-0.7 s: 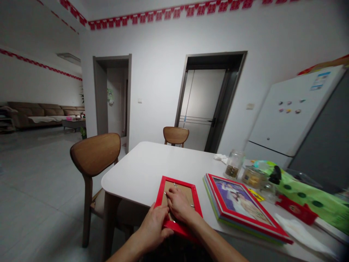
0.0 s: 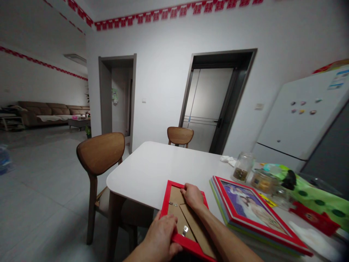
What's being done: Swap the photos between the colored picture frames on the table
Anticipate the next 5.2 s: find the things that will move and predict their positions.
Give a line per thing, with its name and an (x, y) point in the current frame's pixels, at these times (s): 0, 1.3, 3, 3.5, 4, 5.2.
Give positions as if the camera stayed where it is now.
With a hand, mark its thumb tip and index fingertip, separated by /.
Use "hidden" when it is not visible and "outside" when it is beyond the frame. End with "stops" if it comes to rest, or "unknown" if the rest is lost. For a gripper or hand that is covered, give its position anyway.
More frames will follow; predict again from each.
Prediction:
red picture frame: (187, 221) (256, 194) (193, 170) stops
photo of couple with red dress: hidden (253, 192) (193, 168) (193, 168) (193, 168) hidden
left hand: (181, 247)/(181, 226) (236, 194)/(220, 180) unknown
right hand: (181, 187)/(183, 191) (270, 198)/(262, 198) unknown

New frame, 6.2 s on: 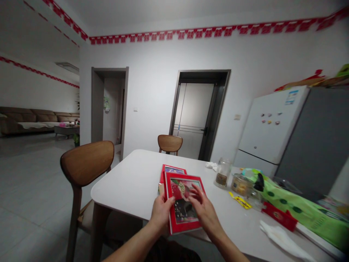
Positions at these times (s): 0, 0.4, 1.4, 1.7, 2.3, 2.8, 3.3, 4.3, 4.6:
red picture frame: (185, 202) (182, 212) (180, 226) (180, 226) (177, 225) (177, 224) (177, 225) (179, 224) (182, 228)
brown backing board: hidden (182, 210) (182, 225) (181, 225) (178, 222) (176, 220) (177, 220) (178, 220) (180, 217)
left hand: (177, 197)/(177, 192) (181, 233)/(190, 224) outside/(172, 236) outside/(173, 236) (170, 261)/(171, 231) (170, 260)/(175, 237) outside/(173, 235) outside/(176, 237) (168, 232)/(167, 210)
right hand: (190, 196)/(190, 183) (204, 201)/(198, 193) (198, 222)/(193, 217) (194, 220)/(191, 218) (184, 246)/(175, 238) (170, 218)/(167, 216) (167, 208)/(167, 210) (181, 222)/(177, 212) (181, 213)/(177, 203)

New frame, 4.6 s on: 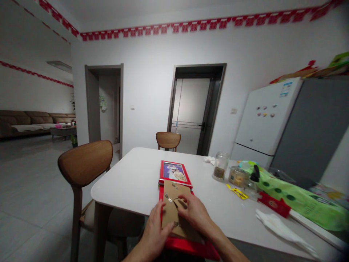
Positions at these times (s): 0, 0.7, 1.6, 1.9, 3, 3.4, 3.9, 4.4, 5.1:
red picture frame: (182, 221) (181, 218) (187, 216) (184, 216) (190, 220) stops
brown backing board: (179, 210) (142, 198) (140, 201) stops
photo of couple with red dress: hidden (179, 214) (185, 210) (183, 211) (163, 212) (163, 211) (170, 190) (191, 204) (190, 216)
left hand: (169, 226)/(166, 204) (132, 196)/(132, 188) (192, 246)/(188, 214) (196, 242)/(198, 216) (147, 225)/(148, 210) (160, 230)/(169, 214) (163, 192)/(166, 188) (183, 212)/(177, 198) outside/(184, 227)
right hand: (180, 207)/(177, 198) (185, 220)/(181, 216) (199, 201)/(201, 192) (196, 201)/(198, 188) (207, 212)/(206, 208) (207, 212)/(206, 209) (182, 207)/(176, 207) (202, 205)/(197, 194) (200, 206)/(195, 204)

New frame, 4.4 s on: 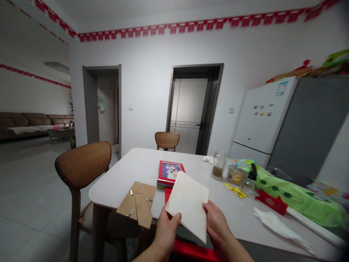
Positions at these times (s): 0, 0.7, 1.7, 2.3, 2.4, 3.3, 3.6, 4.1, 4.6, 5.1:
red picture frame: (188, 222) (188, 219) (186, 219) (180, 216) (180, 216) (180, 216) (178, 215) (177, 214) (179, 216) (179, 219)
brown backing board: (137, 203) (137, 203) (137, 203) (140, 199) (139, 200) (177, 212) (177, 211) (177, 211) (178, 213) (177, 216)
photo of couple with red dress: (189, 204) (189, 216) (185, 218) (183, 216) (183, 216) hidden hidden hidden hidden hidden
left hand: (181, 212)/(175, 198) outside/(182, 227) outside/(182, 241) (131, 219)/(139, 205) (133, 219)/(139, 205) (182, 247)/(179, 229) (179, 258)/(173, 224) (178, 255)/(172, 233) stops
right hand: (200, 204)/(195, 194) (198, 206)/(193, 203) (195, 209)/(195, 206) (140, 215)/(144, 205) (144, 213)/(144, 200) (189, 231)/(183, 220) (181, 243)/(174, 235) (187, 257)/(176, 239) (190, 215)/(188, 214) (192, 215)/(190, 220)

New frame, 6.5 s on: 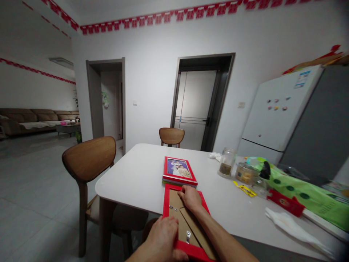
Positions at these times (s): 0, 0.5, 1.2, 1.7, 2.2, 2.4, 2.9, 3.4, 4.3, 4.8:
red picture frame: (187, 220) (190, 220) (230, 201) (239, 209) (235, 207) (239, 212) stops
red picture frame: (179, 170) (179, 170) (179, 170) (179, 170) (179, 170) (178, 168) (182, 191) (187, 216) (183, 217) (182, 217)
brown backing board: hidden hidden hidden hidden hidden hidden hidden (189, 215) (183, 216) (181, 214)
photo of couple with red dress: hidden hidden (231, 197) (238, 207) (234, 205) (238, 211) stops
purple wedding photo: (179, 169) (179, 169) (179, 169) (179, 169) (179, 169) (178, 167) (182, 188) hidden hidden hidden
left hand: outside/(180, 233) (187, 257)/(185, 229) (236, 215)/(217, 184) (224, 223)/(222, 213) (198, 209)/(193, 198) (183, 194)/(179, 190) (175, 185)/(175, 182) (197, 246)/(203, 229) (170, 216)/(170, 199) (164, 212)/(164, 197)
right hand: (180, 191)/(182, 193) (200, 189)/(198, 190) (243, 206)/(239, 199) (254, 207)/(253, 209) (216, 190)/(213, 185) (183, 183)/(181, 172) (182, 191)/(181, 183) (204, 200)/(202, 189) (196, 209)/(191, 210) (168, 203)/(168, 206)

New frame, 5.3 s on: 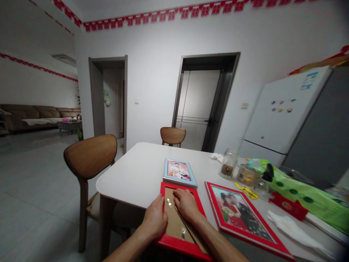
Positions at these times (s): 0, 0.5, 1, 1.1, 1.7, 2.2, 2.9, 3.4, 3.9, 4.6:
red picture frame: (183, 218) (182, 218) (183, 218) (183, 218) (186, 226) (184, 219) (188, 213) (186, 216) (186, 217) (182, 216)
brown backing board: (181, 216) (181, 215) (182, 215) (182, 215) (173, 204) (142, 195) (134, 196) stops
purple wedding photo: hidden hidden hidden hidden hidden (183, 216) (185, 205) (157, 199) (156, 207) (155, 188)
left hand: (165, 212)/(167, 197) (165, 211)/(169, 198) (164, 211)/(167, 197) (165, 210)/(166, 196) (159, 192)/(160, 197) (134, 187)/(134, 187) (207, 239)/(204, 209) (146, 208)/(148, 190) (141, 215)/(140, 200) (153, 191)/(156, 188)
right hand: (176, 197)/(173, 194) (190, 240)/(178, 229) (183, 218)/(179, 207) (185, 216)/(179, 205) (182, 201)/(179, 191) (202, 214)/(199, 202) (202, 198)/(205, 188) (203, 206)/(203, 197) (202, 210)/(201, 209) (176, 202)/(171, 199)

